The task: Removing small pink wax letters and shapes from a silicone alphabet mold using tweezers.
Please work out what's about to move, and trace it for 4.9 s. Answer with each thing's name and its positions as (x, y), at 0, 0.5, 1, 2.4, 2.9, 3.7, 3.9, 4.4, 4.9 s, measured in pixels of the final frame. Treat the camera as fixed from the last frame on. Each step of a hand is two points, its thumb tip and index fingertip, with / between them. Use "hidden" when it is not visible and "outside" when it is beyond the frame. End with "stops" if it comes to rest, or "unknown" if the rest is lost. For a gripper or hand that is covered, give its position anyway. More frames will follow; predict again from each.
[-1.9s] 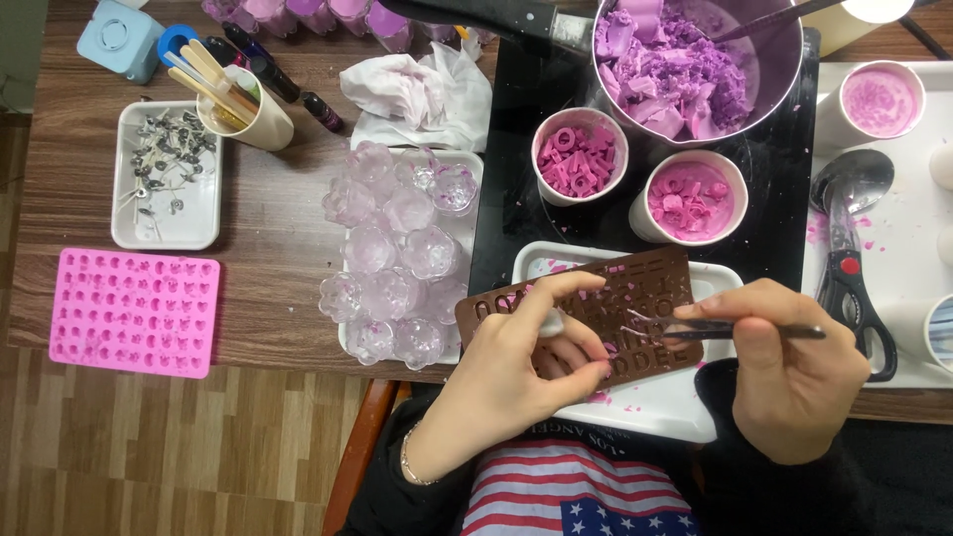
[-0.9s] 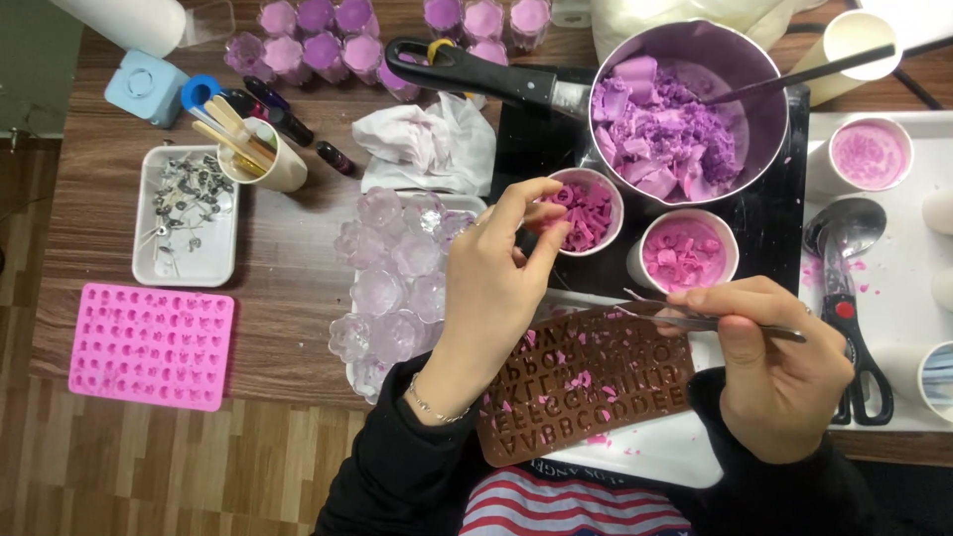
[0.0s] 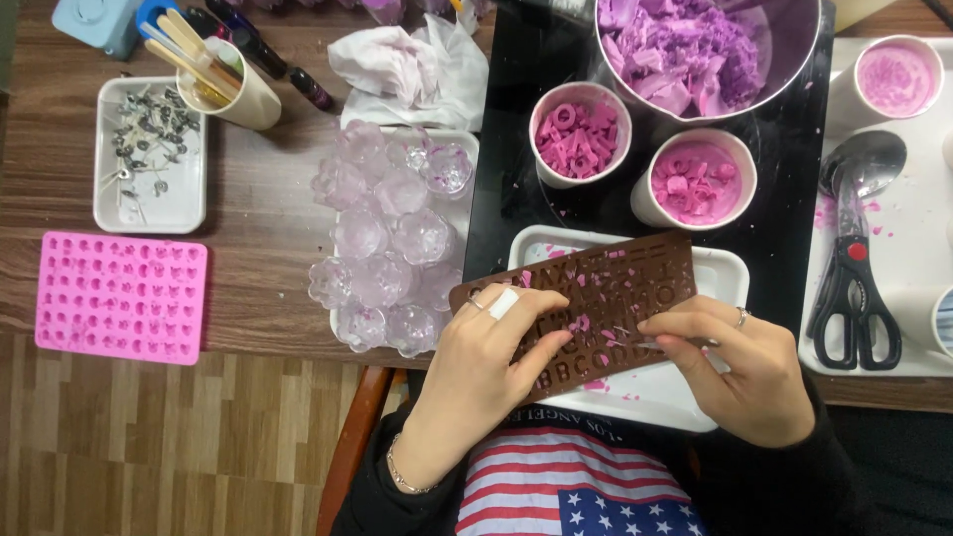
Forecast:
brown silicone alphabet mold: (578, 317) (577, 321) (584, 328) stops
metal tweezers: (682, 344) (678, 350) (695, 321) (700, 324) (693, 320) (705, 324) (704, 322) (689, 327) (692, 328)
small pink wax letter: hidden hidden hidden (631, 276) (628, 289) stops
left hand: (566, 337)/(557, 303) (566, 336)/(557, 303) (602, 307)/(610, 247) (614, 291)/(616, 269) (614, 295)/(615, 281) (613, 304)/(630, 287) (612, 304)/(623, 284) (610, 302)/(611, 284) (614, 300)/(612, 286)
right hand: (657, 339)/(652, 325) (664, 339)/(659, 330) (692, 312)/(679, 309) (652, 304)/(657, 273) (634, 301)/(646, 270) (637, 304)/(647, 276) (634, 301)/(648, 270) (630, 302)/(637, 279) (630, 302)/(640, 278)

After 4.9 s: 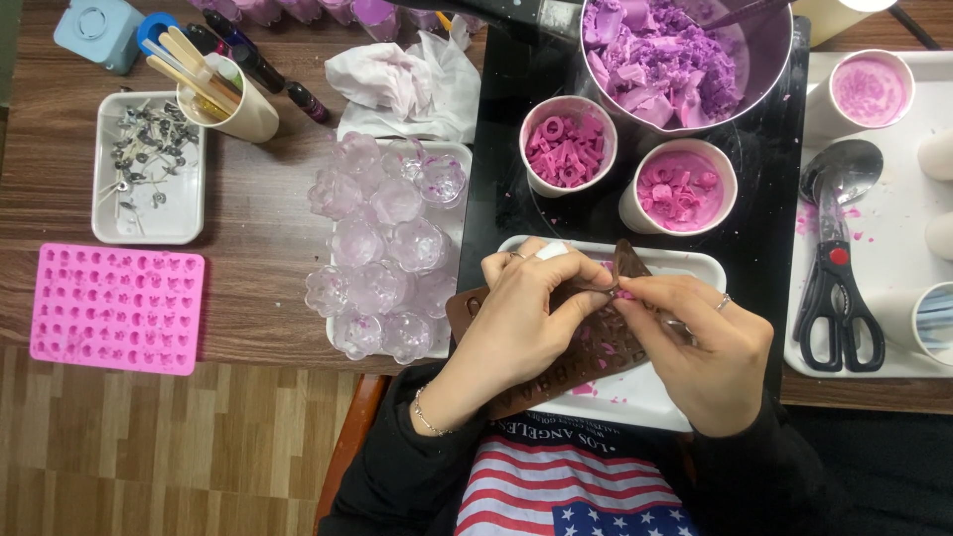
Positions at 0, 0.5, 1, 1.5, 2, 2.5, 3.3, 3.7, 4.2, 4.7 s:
metal tweezers: (681, 326) (709, 317) (762, 281) (647, 168) (632, 158) (653, 285) (668, 310) (683, 343) (657, 333) (669, 343)
small pink wax letter: (621, 293) (645, 296) (712, 266) hidden hidden hidden hidden hidden hidden hidden
left hand: (604, 299)/(603, 286) (598, 298)/(597, 282) (586, 294)/(579, 245) (577, 282)/(573, 236) (554, 279)/(551, 237) (510, 288)/(500, 249) (529, 318)/(539, 280) (527, 358)/(507, 318) (488, 343)/(450, 299) (512, 331)/(508, 299)
right hand: (620, 301)/(629, 278) (646, 307)/(652, 285) (721, 268)/(704, 269) (601, 170)/(609, 150) (594, 154)/(591, 130) (590, 286)/(585, 244) (658, 304)/(627, 293) (694, 336)/(662, 323) (652, 347)/(644, 325) (660, 350)/(660, 333)

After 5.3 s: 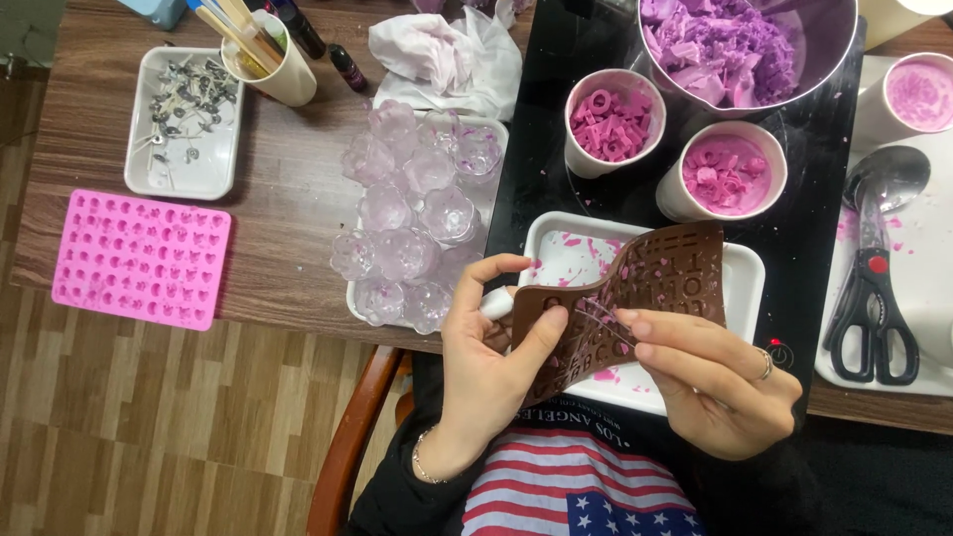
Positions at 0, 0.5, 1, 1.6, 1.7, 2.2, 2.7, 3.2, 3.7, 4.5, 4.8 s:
brown silicone alphabet mold: (610, 310) (612, 307) (611, 309) (611, 309) (610, 308) (611, 308) (604, 308) (599, 311) (566, 301) (574, 286) (578, 290)
metal tweezers: (643, 338) (644, 341) (661, 343) (643, 341) (639, 344) (637, 344) (667, 343) (746, 322) (726, 343) stops
left hand: (558, 315)/(529, 260) (557, 314)/(512, 261) (558, 314)/(517, 276) (554, 310)/(517, 277) (552, 310)/(512, 275) (555, 312)/(514, 278) (546, 308)/(508, 280) (522, 303)/(483, 269) (493, 293)/(447, 252) (510, 298)/(516, 260) (513, 301)/(518, 267)
right hand: (634, 348)/(640, 340) (640, 344)/(647, 337) (653, 336)/(656, 330) (639, 348)/(648, 339) (632, 353)/(638, 345) (631, 352)/(638, 347) (689, 344)/(690, 344) (736, 321)/(740, 315) (714, 355)/(707, 338) (720, 345)/(730, 332) (709, 336)/(718, 325)

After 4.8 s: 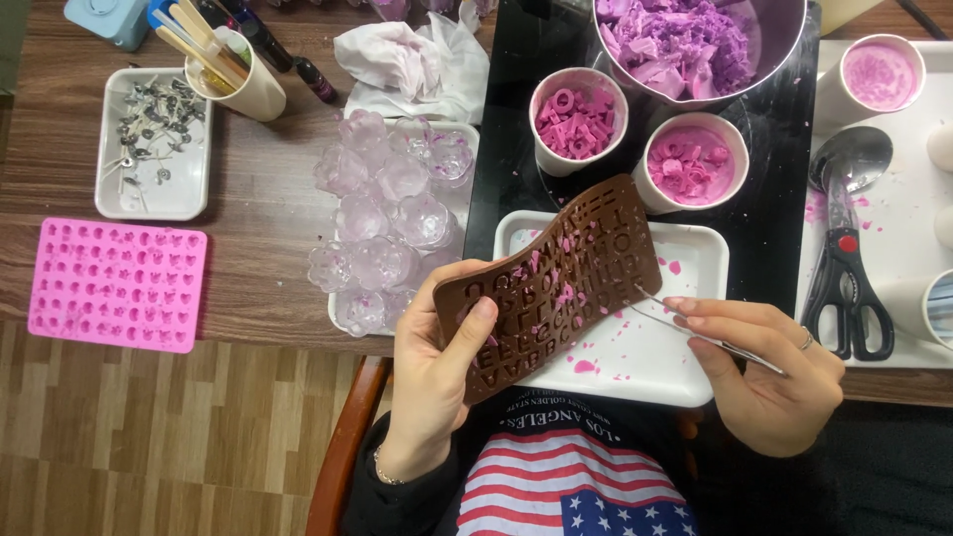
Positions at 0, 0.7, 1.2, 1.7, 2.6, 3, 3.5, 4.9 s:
brown silicone alphabet mold: (554, 289) (578, 294) (580, 296) (585, 298) (594, 313) (592, 311) (592, 306) (566, 307)
metal tweezers: (707, 332) (671, 327) (673, 329) (671, 326) (658, 346) (658, 346) (665, 332) (690, 340)
left hand: (489, 304)/(492, 270) (498, 313)/(508, 301) (509, 316)/(518, 305) (512, 320)/(526, 313) (514, 338)/(541, 329) (510, 333)/(532, 325) (513, 331)/(533, 322) (503, 313)/(506, 281)
right hand: (687, 326)/(695, 315) (653, 328)/(653, 311) (650, 329)/(651, 318) (650, 327)/(651, 316) (634, 347)/(633, 336) (640, 350)/(639, 338) (649, 335)/(654, 325) (684, 336)/(698, 325)

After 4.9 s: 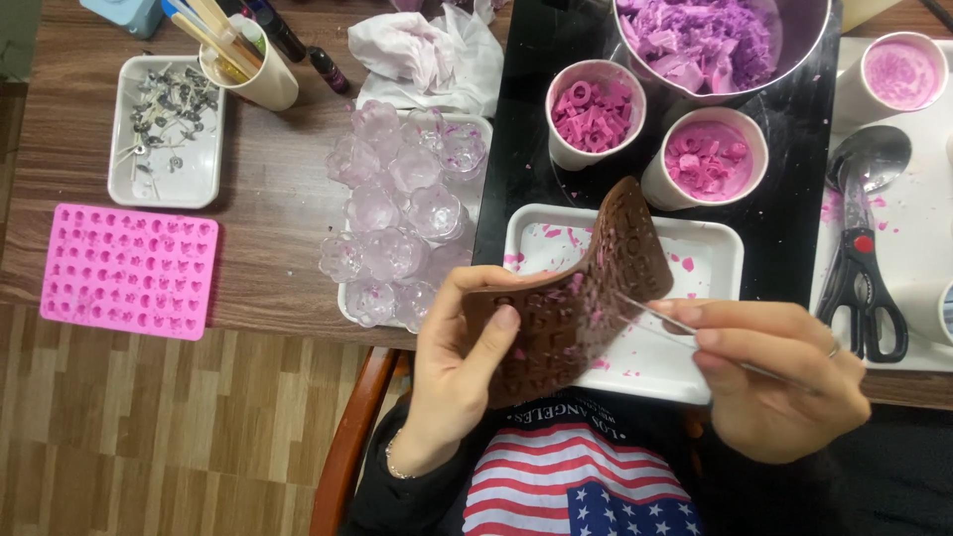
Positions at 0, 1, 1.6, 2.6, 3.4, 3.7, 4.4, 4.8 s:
brown silicone alphabet mold: (578, 304) (587, 316) (590, 313) (591, 309) (549, 267) (551, 268) (555, 267) (567, 265)
metal tweezers: (703, 339) (679, 341) (673, 336) (701, 333) (691, 345) (698, 343) (724, 330) (736, 336)
left hand: (515, 308)/(518, 277) (522, 310)/(524, 283) (527, 309)/(528, 281) (530, 314)/(532, 282) (488, 274)/(478, 230) (498, 285)/(485, 234) (507, 287)/(495, 237) (515, 295)/(514, 245)
right hand: (697, 335)/(711, 325) (676, 337)/(688, 326) (672, 336)/(681, 327) (702, 325)/(707, 316) (687, 358)/(680, 346) (693, 354)/(690, 343) (711, 333)/(711, 313) (726, 330)/(735, 317)

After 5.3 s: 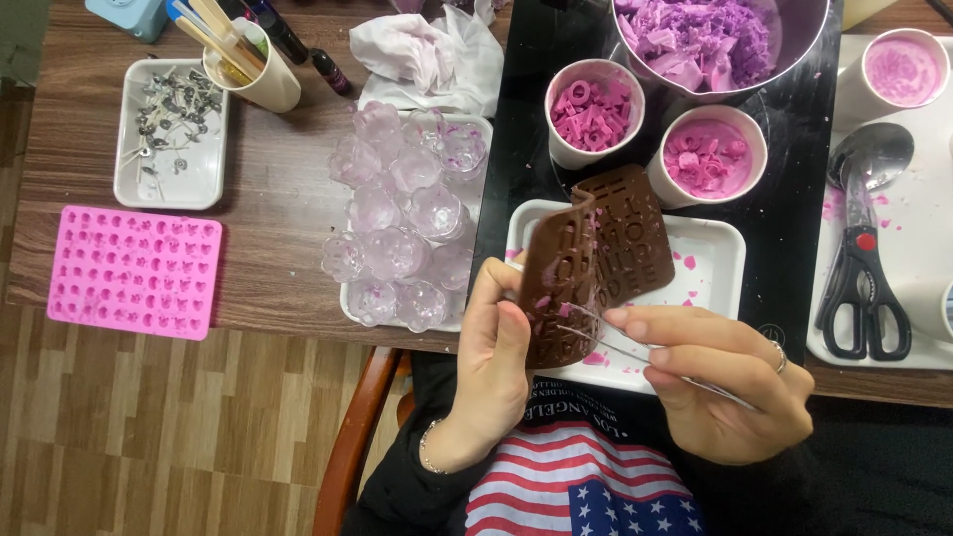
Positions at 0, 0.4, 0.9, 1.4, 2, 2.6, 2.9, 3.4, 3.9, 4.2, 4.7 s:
metal tweezers: (655, 356) (655, 355) (684, 357) (707, 342) (705, 334) (745, 332) (715, 328) (713, 350) (719, 344) (715, 333) (714, 352)
left hand: (512, 306)/(535, 308) (527, 295)/(547, 304) (530, 291)/(543, 307) (550, 309)/(562, 317) (549, 310)/(565, 317) (534, 301)/(548, 309) (522, 296)/(531, 309) (511, 291)/(523, 303) (510, 292)/(524, 300) (510, 292)/(522, 304) (526, 297)/(544, 309)
right hand: (648, 360)/(667, 344) (652, 360)/(668, 343) (680, 356)/(695, 336) (708, 327)/(709, 323) (710, 317)/(708, 310) (759, 313)/(751, 306) (713, 329)/(710, 310) (691, 363)/(688, 343) (701, 354)/(692, 340) (712, 345)/(698, 332) (706, 348)/(712, 334)

